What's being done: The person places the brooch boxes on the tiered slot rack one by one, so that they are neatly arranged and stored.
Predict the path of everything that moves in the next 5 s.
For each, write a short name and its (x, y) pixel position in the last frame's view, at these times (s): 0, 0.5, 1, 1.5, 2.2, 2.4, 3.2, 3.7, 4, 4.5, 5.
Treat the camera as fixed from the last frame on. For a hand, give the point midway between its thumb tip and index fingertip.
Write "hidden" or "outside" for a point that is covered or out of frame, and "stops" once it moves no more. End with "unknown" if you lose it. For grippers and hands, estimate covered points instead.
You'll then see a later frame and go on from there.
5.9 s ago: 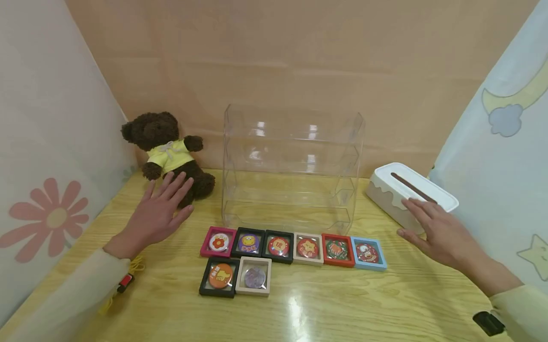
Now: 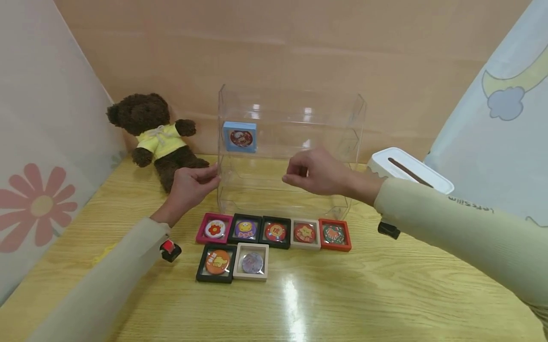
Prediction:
red brooch box: (335, 235) (330, 241) (334, 234) (335, 234) (336, 234) (338, 233) (342, 219) (343, 201) (341, 187) (328, 164) (313, 151)
right hand: (291, 183) (325, 240) (348, 237) (350, 232) (350, 236) (352, 234) (366, 217) (370, 203) (367, 191) (353, 168) (339, 155)

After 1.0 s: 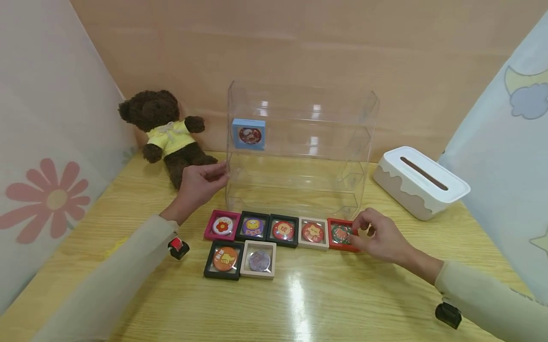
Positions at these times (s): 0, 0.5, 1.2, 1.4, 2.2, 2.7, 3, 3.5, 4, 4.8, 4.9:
red brooch box: (342, 235) (343, 234) (345, 234) (347, 233) (351, 220) (353, 201) (351, 187) (338, 163) (323, 150) (299, 132) (297, 131)
right hand: (357, 238) (359, 232) (359, 237) (361, 235) (376, 218) (381, 204) (378, 192) (364, 168) (349, 154) (324, 131) (322, 129)

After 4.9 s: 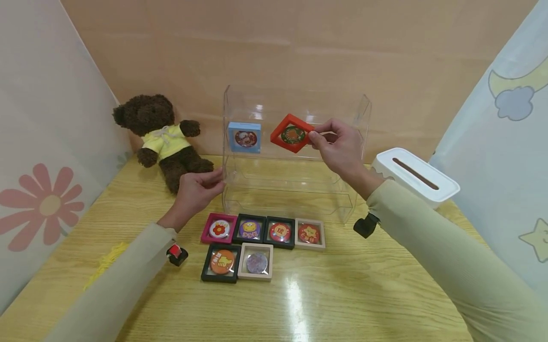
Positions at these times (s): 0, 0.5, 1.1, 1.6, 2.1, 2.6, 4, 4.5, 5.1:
red brooch box: (292, 133) (286, 131) (281, 134) (278, 138) stops
right hand: (316, 132) (308, 128) (300, 129) (296, 132) (294, 133) (293, 132) (321, 222) (330, 237) (326, 237)

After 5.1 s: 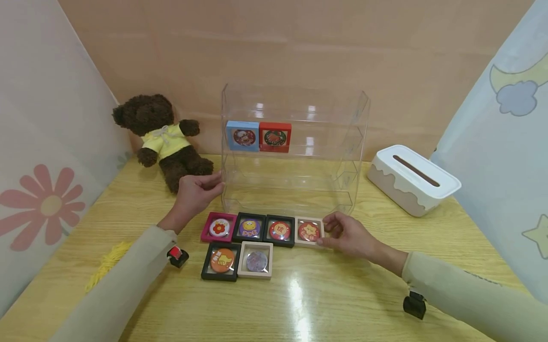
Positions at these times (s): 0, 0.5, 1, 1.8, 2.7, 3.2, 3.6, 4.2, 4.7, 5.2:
beige box with red star brooch: (309, 232) (311, 233) (312, 233) (317, 228) (321, 206) (326, 184) (326, 164) (321, 139) (321, 127) (315, 128)
right hand: (326, 236) (326, 235) (328, 236) (336, 225) (346, 209) (352, 187) (352, 168) (347, 143) (345, 131) (338, 127)

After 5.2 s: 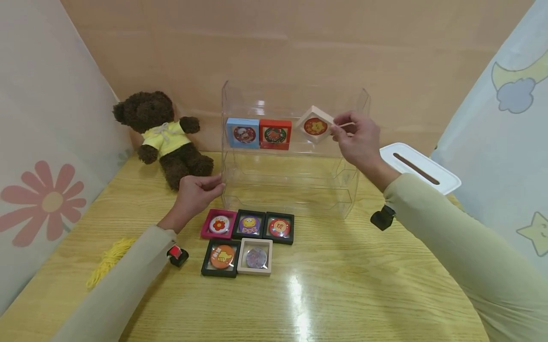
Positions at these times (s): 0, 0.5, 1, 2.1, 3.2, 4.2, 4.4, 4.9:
beige box with red star brooch: (315, 125) (310, 134) stops
right hand: (338, 124) (330, 128) (327, 127) (321, 127) (303, 180) (298, 229) stops

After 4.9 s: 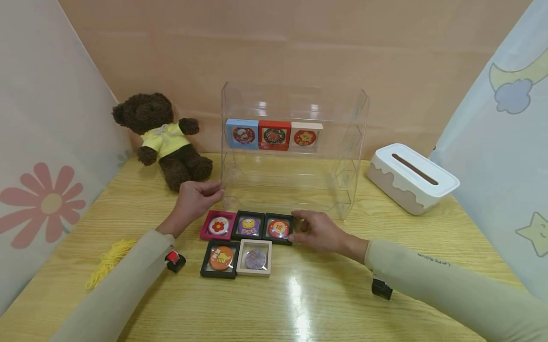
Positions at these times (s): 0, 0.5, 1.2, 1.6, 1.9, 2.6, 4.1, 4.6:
black box with red brooch: (278, 229) (279, 227) (284, 226) (286, 225) (291, 220) (309, 196) (348, 133) (348, 123)
right hand: (294, 228) (294, 228) (298, 227) (302, 223) (308, 219) (332, 197) (375, 128) (378, 116)

